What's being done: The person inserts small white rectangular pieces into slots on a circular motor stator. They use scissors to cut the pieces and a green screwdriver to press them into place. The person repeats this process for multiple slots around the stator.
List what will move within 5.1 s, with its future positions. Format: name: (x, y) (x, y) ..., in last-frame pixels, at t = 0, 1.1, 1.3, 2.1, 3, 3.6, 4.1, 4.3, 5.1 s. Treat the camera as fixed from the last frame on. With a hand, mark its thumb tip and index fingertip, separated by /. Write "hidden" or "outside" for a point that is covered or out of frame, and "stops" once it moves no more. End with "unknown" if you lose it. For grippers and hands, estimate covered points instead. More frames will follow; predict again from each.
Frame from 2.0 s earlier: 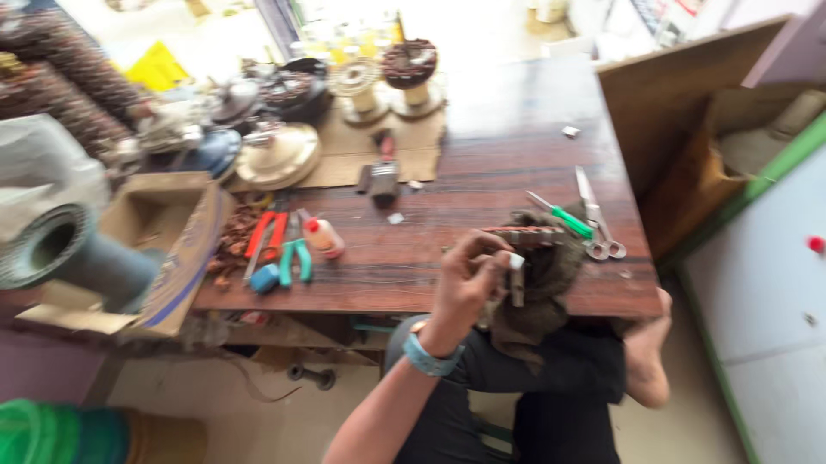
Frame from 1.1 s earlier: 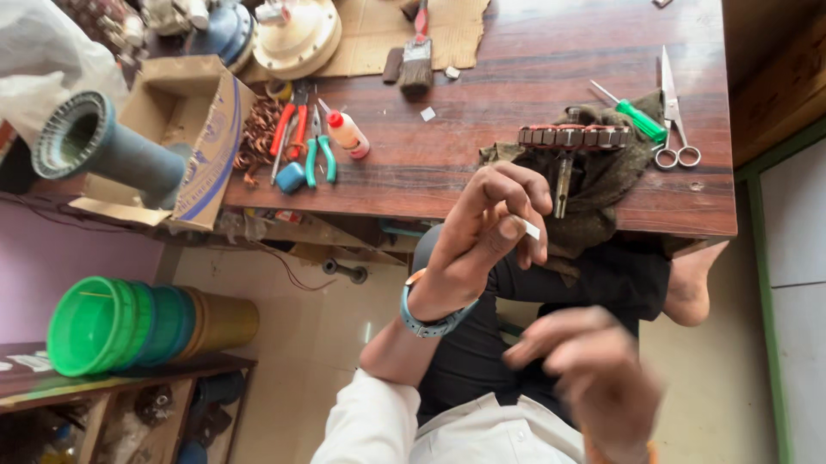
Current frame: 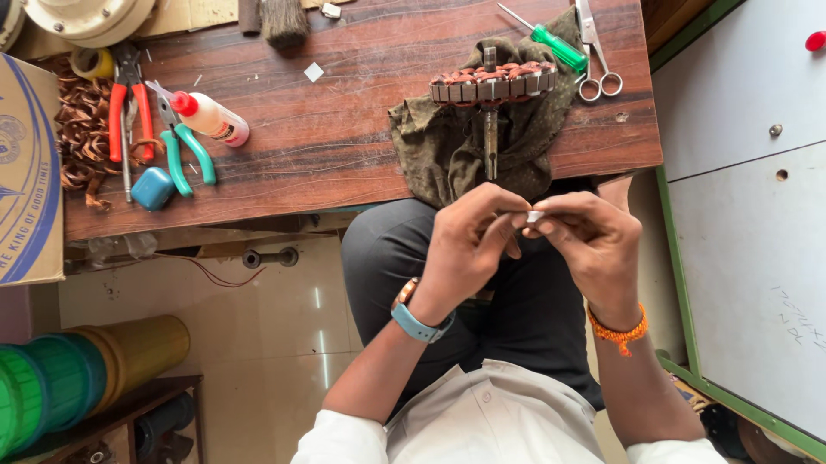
small white insulation piece: (534, 217) (544, 201) (539, 197) (556, 200) (533, 221) (528, 207) (525, 225) (522, 224) (531, 108)
left hand: (519, 216)/(525, 211) (537, 205)/(537, 195) (527, 199)/(525, 195) (548, 204)/(549, 191) (524, 228)/(522, 222) (515, 210)/(515, 198) (516, 243)/(513, 216) (514, 220)/(519, 205) (501, 131)/(514, 32)
right hand: (542, 219)/(541, 205) (547, 200)/(560, 191) (543, 194)/(548, 183) (570, 195)/(577, 183) (526, 218)/(548, 214) (527, 201)/(537, 193) (537, 218)/(534, 217) (543, 206)/(533, 208) (538, 97)/(545, 103)

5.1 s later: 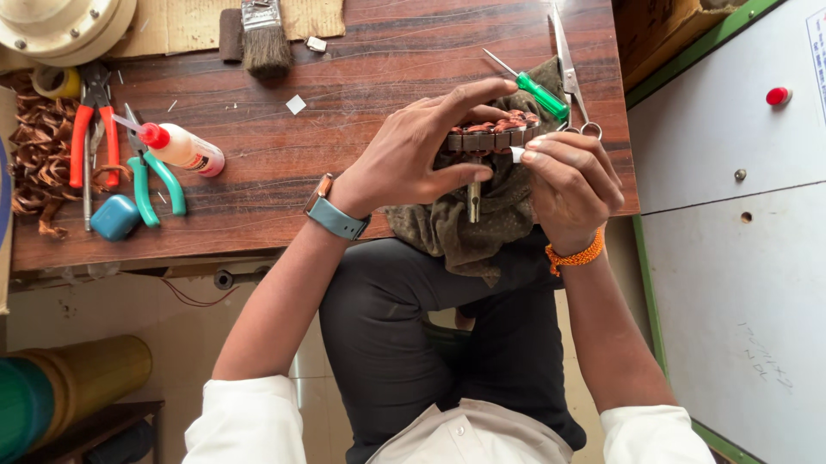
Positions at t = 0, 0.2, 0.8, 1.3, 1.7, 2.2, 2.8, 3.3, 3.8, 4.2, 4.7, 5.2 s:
circular motor stator with copper windings: (483, 135) (486, 136) (508, 137) (505, 134) (512, 128) (490, 134) (480, 155) (491, 154) (492, 147) (501, 142) (494, 132) (483, 131)
left hand: (487, 176)/(502, 82) (494, 164)/(514, 103) (513, 158)/(520, 117) (511, 154)/(515, 114) (514, 151)/(513, 111) (502, 154)/(499, 114) (502, 166)/(501, 121) (500, 172)/(505, 135) (503, 165)/(502, 125) (501, 161)/(500, 129) (496, 156)/(499, 114) (483, 155)/(495, 110)
right hand: (524, 144)/(531, 152) (524, 146)/(531, 153) (531, 152)/(541, 156) (528, 152)/(529, 151) (526, 152)/(524, 148) (518, 150)/(516, 148) (525, 155)/(528, 155) (523, 164)/(531, 162) (522, 168)/(518, 152) (529, 161)/(520, 145) (545, 157)/(517, 136) (524, 149)/(501, 128)

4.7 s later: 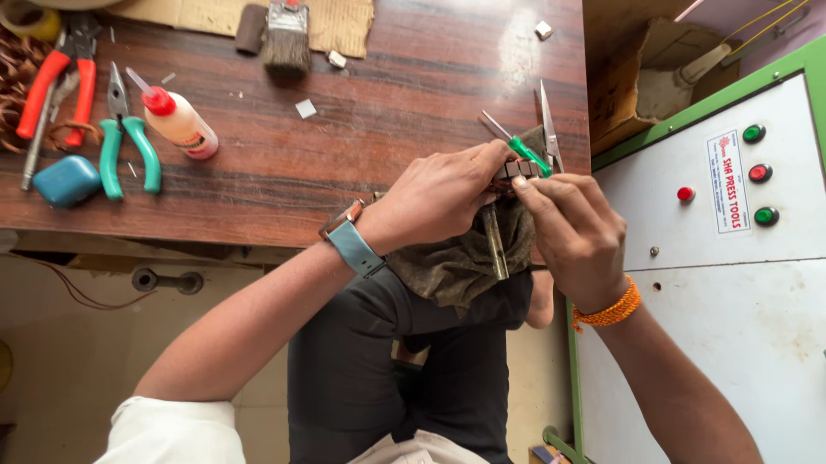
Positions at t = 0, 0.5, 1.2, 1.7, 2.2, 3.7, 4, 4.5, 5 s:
circular motor stator with copper windings: (496, 173) (484, 169) (472, 213) (468, 230) (474, 232) (466, 211) (455, 177) (453, 182) (460, 183)
green-handled screwdriver: (523, 150) (523, 150) (523, 150) (523, 150) (523, 150) (523, 150) (511, 153) (612, 170) (560, 233)
small white insulation piece: hidden hidden (482, 229) (474, 256) (482, 268) hidden hidden hidden hidden
left hand: (493, 194)/(502, 158) (479, 191)/(497, 154) (468, 240)/(469, 192) (473, 258)/(464, 216) (475, 269)/(464, 235) (454, 230)/(465, 199) (450, 195)/(454, 161) (453, 208)/(450, 166) (461, 216)/(468, 173)
right hand: (539, 202)/(521, 179) (520, 192)/(507, 169) (477, 232)/(498, 192) (473, 256)/(491, 215) (478, 266)/(492, 230) (544, 197)/(544, 186) (522, 166)/(530, 149) (629, 175)/(626, 167) (554, 230)/(610, 204)

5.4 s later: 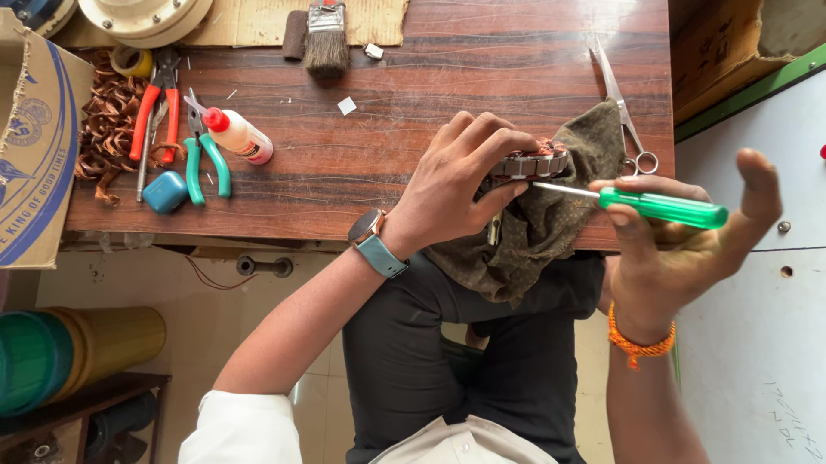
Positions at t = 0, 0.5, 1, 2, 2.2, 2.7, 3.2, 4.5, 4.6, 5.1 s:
green-handled screwdriver: (639, 204) (607, 212) (608, 224) (666, 177) (659, 167) (613, 150) (641, 143) (645, 190) (649, 195) (630, 196)
left hand: (523, 190)/(531, 146) (528, 192)/(537, 145) (536, 188)/(539, 145) (528, 188)/(537, 115) (522, 186)/(540, 137) (522, 184)/(535, 144) (531, 184)/(544, 142) (528, 179)/(559, 109) (522, 185)/(541, 97) (519, 184)/(540, 128)
right hand: (613, 202)/(729, 170) (573, 212)/(608, 186) (567, 203)/(582, 193) (621, 170)/(627, 155) (609, 160)/(620, 147) (558, 153)/(569, 132) (591, 145)/(599, 125) (625, 188)/(619, 170) (628, 191)/(624, 169) (591, 191)/(594, 173)

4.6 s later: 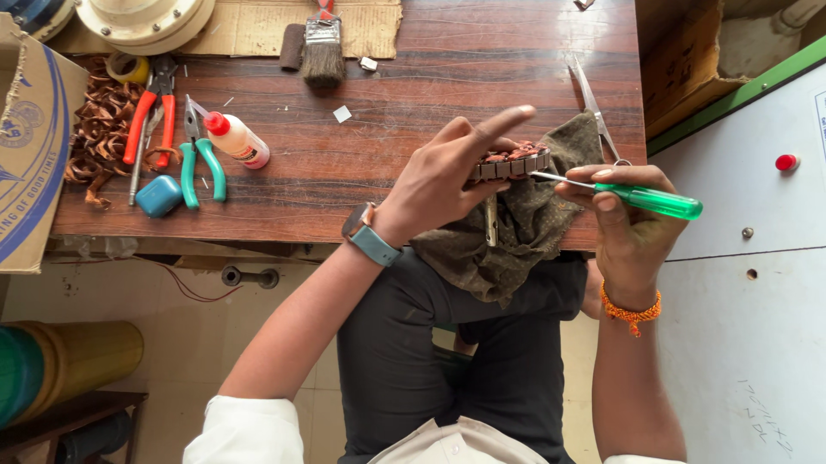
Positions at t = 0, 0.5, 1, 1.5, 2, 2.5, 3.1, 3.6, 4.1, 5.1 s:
circular motor stator with copper windings: (497, 165) (503, 164) (514, 161) (506, 164) (484, 169) (494, 162) (493, 165) (489, 175) (487, 177) (491, 182)
green-handled screwdriver: (626, 195) (611, 195) (585, 224) (576, 216) (685, 190) (665, 191) (537, 216) (545, 229) (546, 203) (555, 170)
left hand: (509, 189)/(527, 106) (507, 188)/(525, 135) (503, 182)/(534, 140) (501, 180)/(536, 142) (490, 181)/(512, 146) (482, 193)/(503, 155) (485, 190)/(507, 151) (497, 191)/(524, 157) stops
right hand: (607, 192)/(602, 173) (573, 192)/(576, 176) (542, 207)/(555, 194) (538, 194)/(545, 183) (664, 172)/(648, 168) (643, 198)/(681, 141) (525, 216)/(521, 191) (543, 218)/(519, 215) (551, 203)/(537, 188) (565, 160)/(565, 142)

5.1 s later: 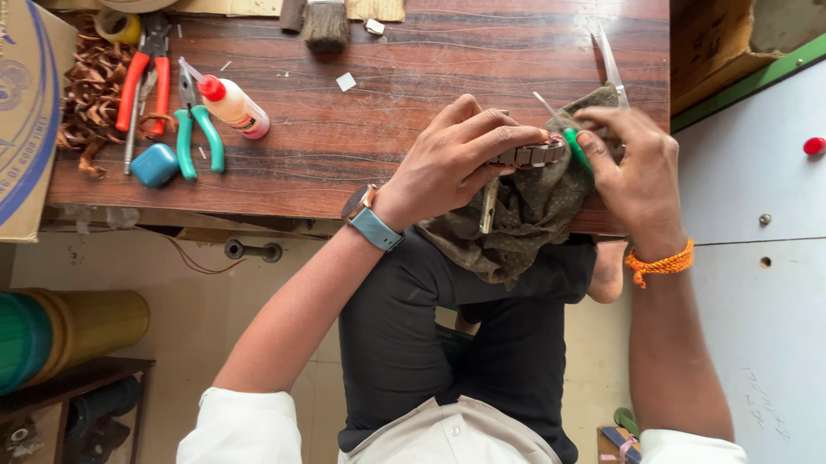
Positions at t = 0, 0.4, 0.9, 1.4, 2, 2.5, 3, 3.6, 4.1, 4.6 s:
circular motor stator with copper windings: (508, 152) (504, 154) (498, 156) (488, 166) (414, 197) stops
green-handled screwdriver: (574, 143) (571, 171) stops
steel scissors: (618, 88) (618, 88) (618, 88) (618, 88) (618, 102) (620, 108) (648, 163) (697, 233) (513, 254) (496, 261)
small white insulation piece: (346, 81) (346, 81) (346, 81) (346, 81) (338, 96) (334, 213) (371, 200) (332, 187) (501, 210) (480, 204)
left hand: (510, 168)/(544, 130) (512, 172)/(543, 94) (515, 160)/(552, 95) (502, 166)/(521, 82) (338, 120)/(339, 94) (329, 218)/(326, 214) (362, 200)/(355, 194) (334, 194)/(322, 159) (482, 204)/(490, 192) (471, 196)/(475, 194)
right hand: (584, 134)/(585, 114) (529, 185)/(529, 158) (543, 177)/(525, 164) (521, 170)/(506, 157) (620, 164)/(642, 151) (626, 164)/(632, 163) (651, 208)/(673, 185) (656, 267)/(667, 228) (497, 334)/(474, 282) (490, 342)/(463, 289)

